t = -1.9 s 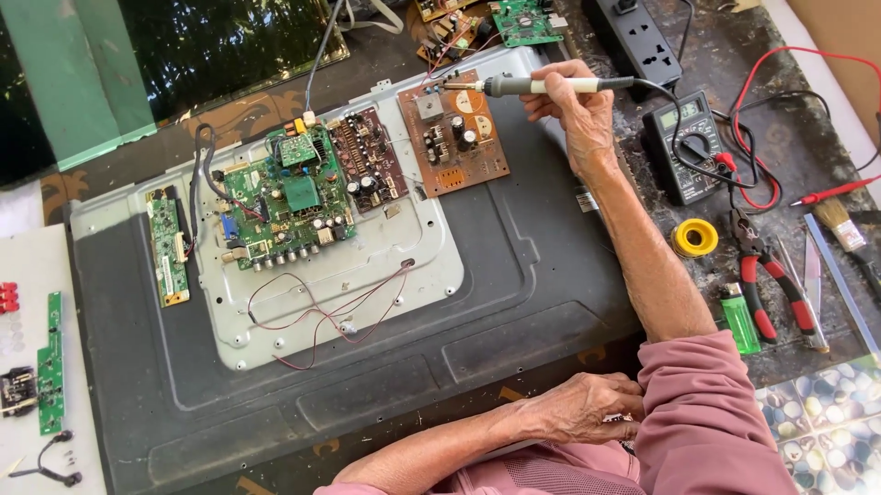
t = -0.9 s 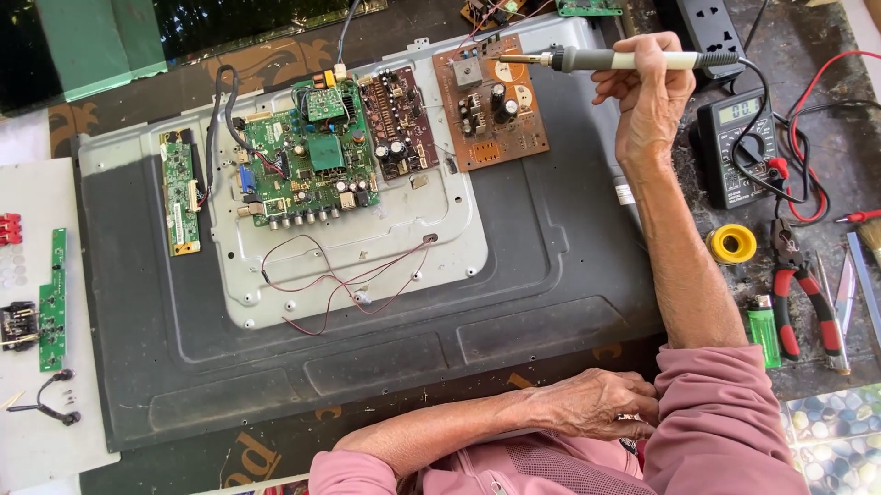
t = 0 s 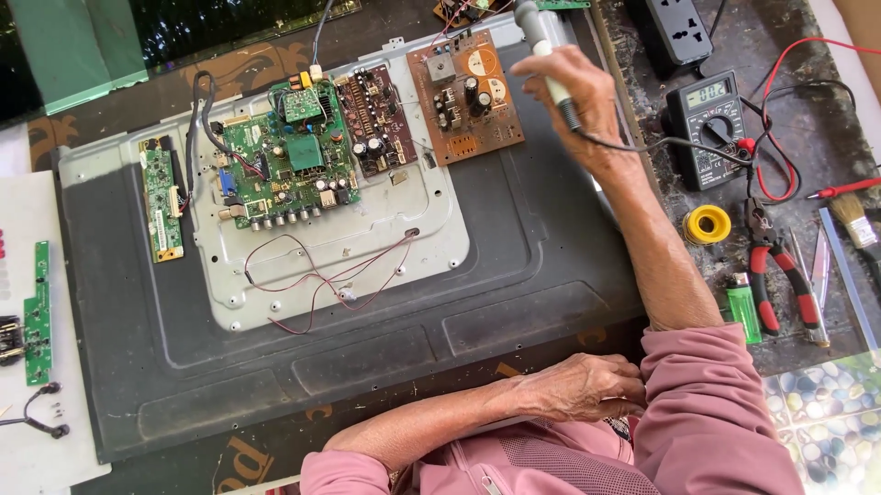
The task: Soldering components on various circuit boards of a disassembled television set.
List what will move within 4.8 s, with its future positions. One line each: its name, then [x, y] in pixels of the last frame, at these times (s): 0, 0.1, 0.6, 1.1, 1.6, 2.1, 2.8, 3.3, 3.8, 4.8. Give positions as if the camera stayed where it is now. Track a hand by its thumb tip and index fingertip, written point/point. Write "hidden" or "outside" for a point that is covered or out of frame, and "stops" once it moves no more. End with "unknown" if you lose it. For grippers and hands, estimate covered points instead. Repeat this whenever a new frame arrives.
soldering iron with grey and white handle: [540, 45] [532, 48] [510, 65] [526, 65] [527, 64] [526, 64] [530, 59] [527, 62] [528, 55] [501, 67]
orange-brown circuit board: [465, 96] [465, 96] [467, 100] [476, 90] [477, 90] [479, 88] [484, 81] [482, 86] [482, 80] [462, 102]
thin curved solder wire: hidden hidden hidden [415, 105] [422, 103] [427, 104] [440, 108] [427, 102] [411, 94] [463, 108]
left hand: [640, 413]/[643, 400] [641, 413]/[645, 403] [555, 320]/[549, 322] [415, 139]/[415, 146] [403, 149]/[416, 135] [412, 142]/[418, 142] [450, 151]/[439, 143] [388, 109]/[391, 99] [394, 107]/[401, 101] [451, 155]/[451, 132]
right hand: [533, 73]/[521, 63] [531, 81]/[511, 77] [481, 109]/[495, 93] [500, 89]/[510, 85] [501, 88]/[512, 84] [501, 86]/[512, 83] [506, 81]/[516, 78] [502, 85]/[513, 80] [498, 85]/[512, 76] [473, 103]/[488, 87]

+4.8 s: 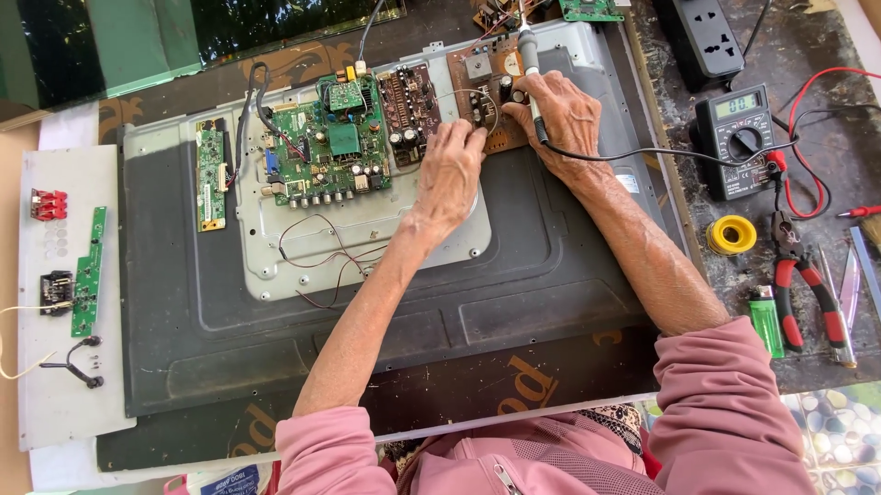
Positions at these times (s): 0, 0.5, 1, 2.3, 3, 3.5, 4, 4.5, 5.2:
soldering iron with grey and white handle: [531, 67] [529, 70] [528, 74] [468, 136] [452, 129] [460, 117] [464, 114] [473, 108] [495, 98]
left hand: [478, 149]/[480, 128] [597, 319]/[591, 298] [629, 407]/[619, 409] [582, 367]/[569, 351] [244, 199]/[237, 177] [263, 204]/[259, 176] [273, 210]/[258, 178] stops
right hand: [503, 99]/[518, 86] [503, 104]/[517, 92] [507, 100]/[515, 90] [499, 103]/[487, 123] [474, 101]/[464, 119] [486, 91]/[474, 109] [493, 89]/[480, 106] [503, 85]/[489, 102] [523, 74]/[508, 92]

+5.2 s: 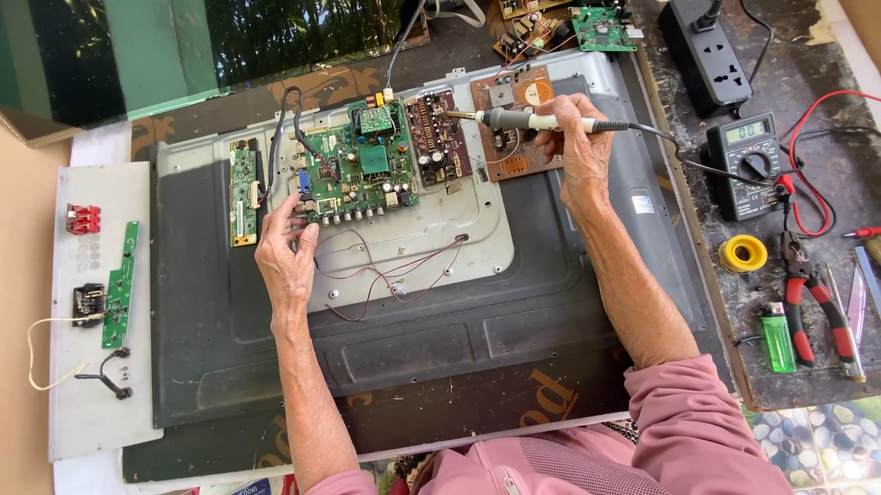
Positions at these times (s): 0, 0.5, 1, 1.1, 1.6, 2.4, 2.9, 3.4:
soldering iron with grey and white handle: [529, 121] [521, 132] [516, 135] [512, 136] [511, 138] [634, 116] [637, 200] [771, 107]
right hand: [557, 100]/[541, 116] [549, 104]/[533, 117] [544, 112]/[533, 124] [539, 117]/[532, 124] [537, 116]/[529, 131] [664, 115]/[641, 121] [625, 227]/[632, 211] [799, 96]/[790, 93]

